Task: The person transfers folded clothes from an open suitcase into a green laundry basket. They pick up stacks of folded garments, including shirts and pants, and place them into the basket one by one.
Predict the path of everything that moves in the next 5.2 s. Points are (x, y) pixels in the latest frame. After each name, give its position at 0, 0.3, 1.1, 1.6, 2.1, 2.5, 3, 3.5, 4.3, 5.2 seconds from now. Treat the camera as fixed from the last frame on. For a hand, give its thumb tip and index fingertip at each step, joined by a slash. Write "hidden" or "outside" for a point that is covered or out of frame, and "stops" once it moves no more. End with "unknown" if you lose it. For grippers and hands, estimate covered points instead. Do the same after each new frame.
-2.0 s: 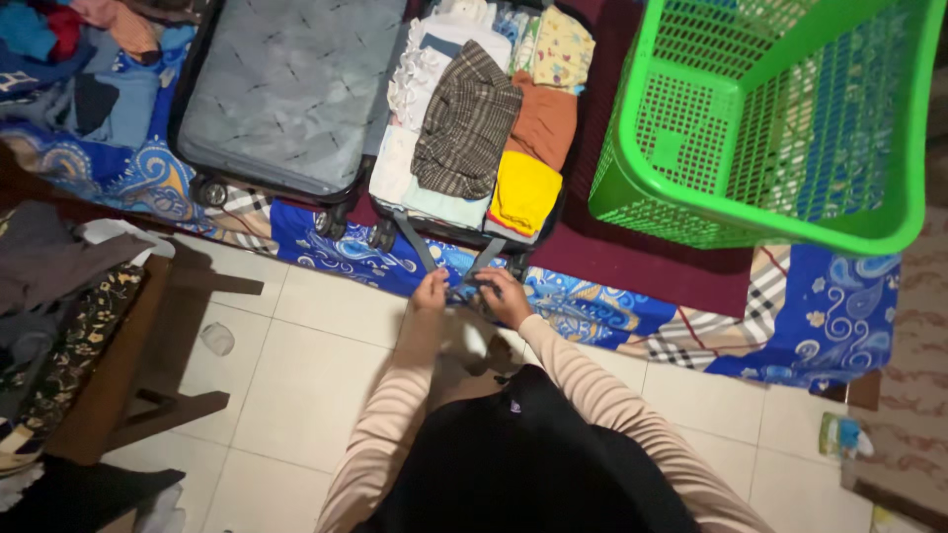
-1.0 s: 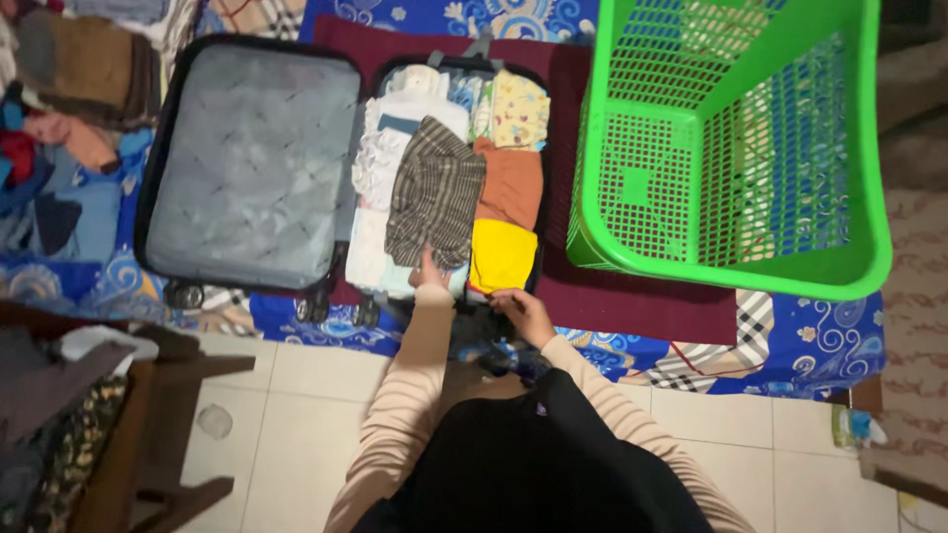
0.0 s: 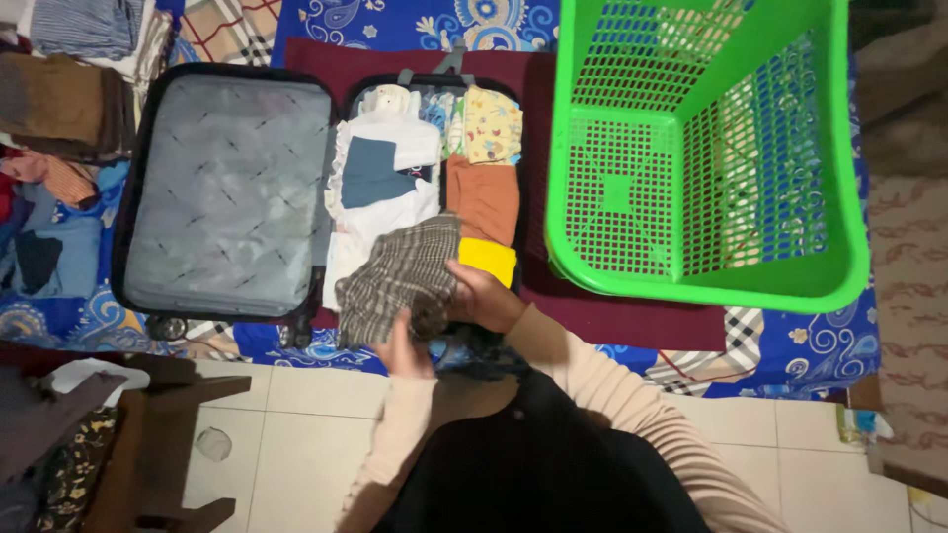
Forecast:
brown plaid garment: (397, 277) (437, 268) (688, 217) (707, 209) (673, 172) (638, 133) (609, 134) (605, 118) (600, 162) (600, 162)
left hand: (407, 315)/(385, 301) (446, 335)/(411, 300) (586, 266)/(582, 230) (635, 199)/(635, 189) (612, 140)/(626, 160) (603, 147)/(573, 130) (578, 192)/(554, 172) (577, 189)/(557, 161) (635, 217)/(632, 197) (424, 276)/(429, 273)
right hand: (453, 264)/(427, 275) (470, 287)/(455, 224) (712, 262)/(721, 206) (709, 229)/(682, 221) (680, 177)/(654, 180) (642, 140)/(629, 138) (599, 167)/(615, 149) (590, 168)/(625, 132) (581, 209)/(573, 189) (524, 256)/(492, 223)

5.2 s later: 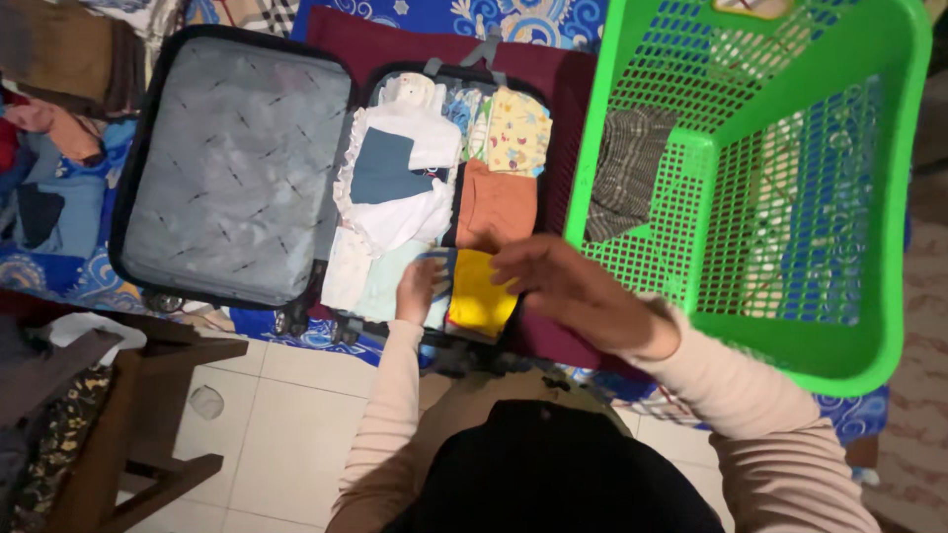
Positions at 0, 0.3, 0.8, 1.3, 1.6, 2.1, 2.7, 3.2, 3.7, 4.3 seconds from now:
orange shorts: (498, 207) (498, 207) (498, 207) (498, 211) (495, 212) (458, 220) (548, 247) (719, 122) (654, 109) (626, 131)
left hand: (430, 267)/(436, 264) (457, 289)/(452, 281) (473, 302)/(459, 274) (473, 302)/(461, 274) (474, 298)/(460, 271) (458, 277)/(449, 257) (472, 261)/(481, 226) (676, 127)/(655, 75) (627, 124)/(623, 76) (617, 172)/(626, 140)
right hand: (532, 303)/(505, 261) (475, 313)/(475, 290) (491, 300)/(504, 250) (514, 233)/(544, 229) (510, 227)/(525, 224) (475, 235)/(476, 209) (598, 291)/(585, 235) (737, 166)/(745, 136) (653, 144)/(669, 121) (621, 174)/(641, 147)

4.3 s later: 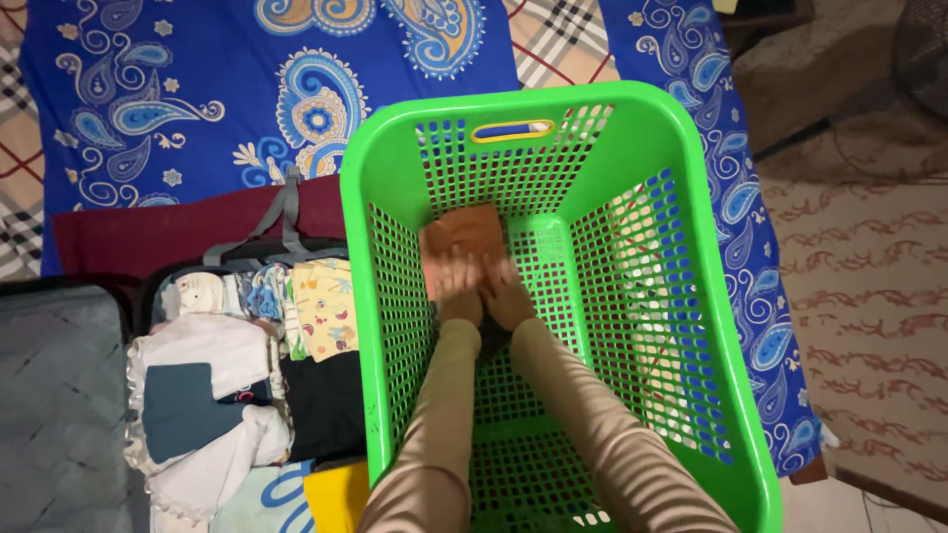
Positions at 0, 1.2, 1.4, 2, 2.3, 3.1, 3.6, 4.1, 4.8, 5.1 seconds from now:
orange shorts: (464, 249) (435, 345) stops
white and blue ruffled garment: (204, 412) (204, 412) (204, 412) (204, 412) (238, 427) (246, 425) (199, 470) outside outside outside
left hand: (476, 282)/(469, 252) (267, 414)/(266, 387) (259, 469)/(266, 455) (331, 486)/(334, 478) (326, 525)/(330, 515) (336, 508)/(340, 497) (327, 495)/(330, 478) outside outside outside
right hand: (479, 287)/(486, 256) (396, 459)/(376, 442) outside (341, 407)/(344, 391) (308, 393)/(316, 367) (303, 387)/(315, 375) (273, 432)/(250, 414) outside/(300, 524) outside outside

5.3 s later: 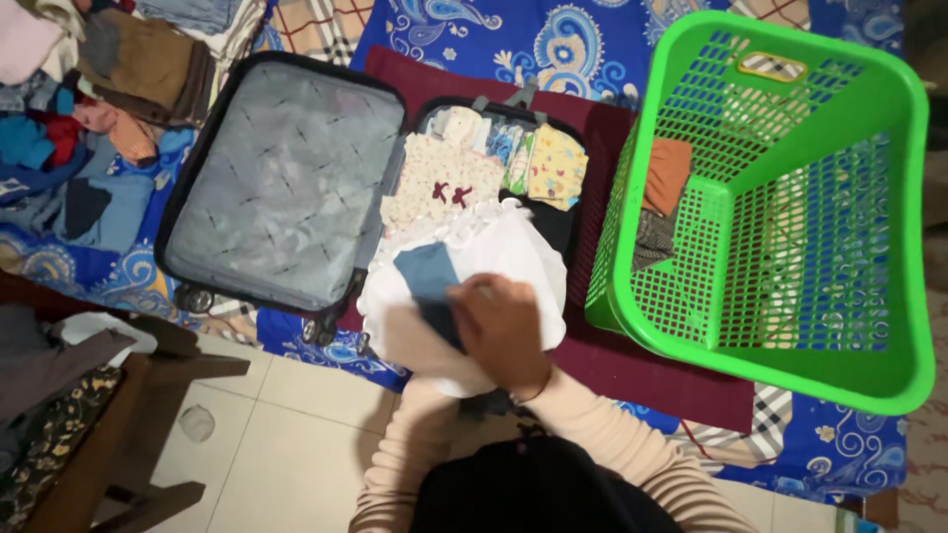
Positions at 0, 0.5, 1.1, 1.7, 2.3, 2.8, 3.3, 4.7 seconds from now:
white and blue ruffled garment: (464, 296) (464, 301) (471, 296) (493, 295) (514, 317) (514, 330) (510, 326) (760, 199)
left hand: (448, 316)/(454, 295) (445, 321)/(448, 297) (443, 318)/(444, 291) (435, 294)/(434, 269) (489, 250)/(471, 222) (527, 267)/(518, 257) (517, 255)/(491, 222) (748, 176)/(758, 152)
right hand: (455, 303)/(454, 289) (411, 390)/(392, 372) (536, 273)/(564, 240) (559, 300)/(548, 259) (519, 296)/(490, 291) (532, 292)/(491, 287) (519, 327)/(500, 298) (856, 201)/(846, 171)

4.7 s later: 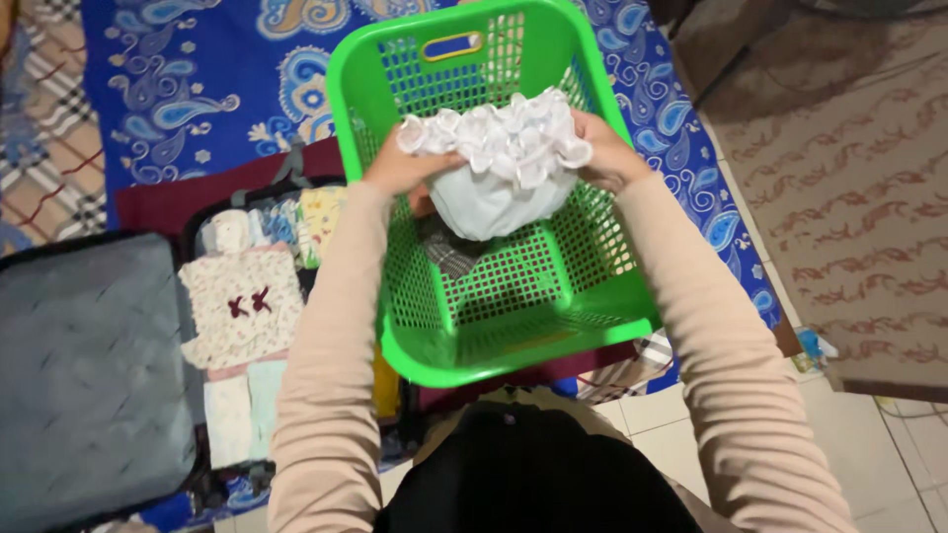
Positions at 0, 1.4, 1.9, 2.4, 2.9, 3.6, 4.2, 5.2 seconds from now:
white and blue ruffled garment: (496, 166) (504, 193) (510, 200) (505, 200) (513, 178) stops
floral top with maroon bows: (244, 306) (244, 306) (244, 306) (244, 306) (244, 306) (244, 306) (244, 306) (229, 415)
left hand: (458, 163)/(456, 137) (502, 207)/(490, 182) (487, 202)/(481, 180) (490, 207)/(480, 194) (371, 194)/(368, 170) (300, 412)/(297, 410) (346, 400)/(334, 381) (203, 441)/(218, 388)
right hand: (543, 140)/(528, 116) (506, 197)/(519, 167) (495, 229)/(501, 196) (495, 242)/(494, 209) (474, 178)/(468, 152) (284, 404)/(272, 385) (320, 318)/(325, 318) (316, 384)/(269, 382)

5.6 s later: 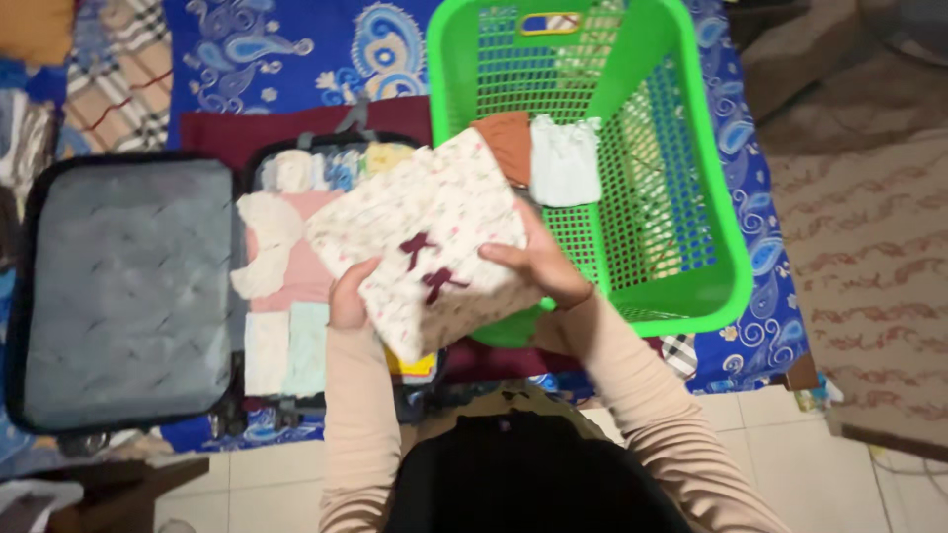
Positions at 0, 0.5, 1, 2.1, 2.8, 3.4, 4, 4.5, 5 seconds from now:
floral top with maroon bows: (425, 241) (572, 116) (552, 153) stops
left hand: (373, 260)/(381, 225) (532, 120)/(525, 115) (519, 155)/(507, 144) (543, 202)/(538, 151) (500, 215)/(471, 202) (503, 217)/(473, 190) (502, 78)/(493, 57) (301, 314)/(304, 311) (322, 323)/(333, 319)
right hand: (484, 252)/(485, 193) (611, 130)/(638, 102) (591, 155)/(601, 129) (537, 179)/(552, 147) (531, 218)/(524, 189) (526, 223)/(520, 189) (499, 100)/(524, 66) (289, 202)/(288, 181) (349, 263)/(364, 251)

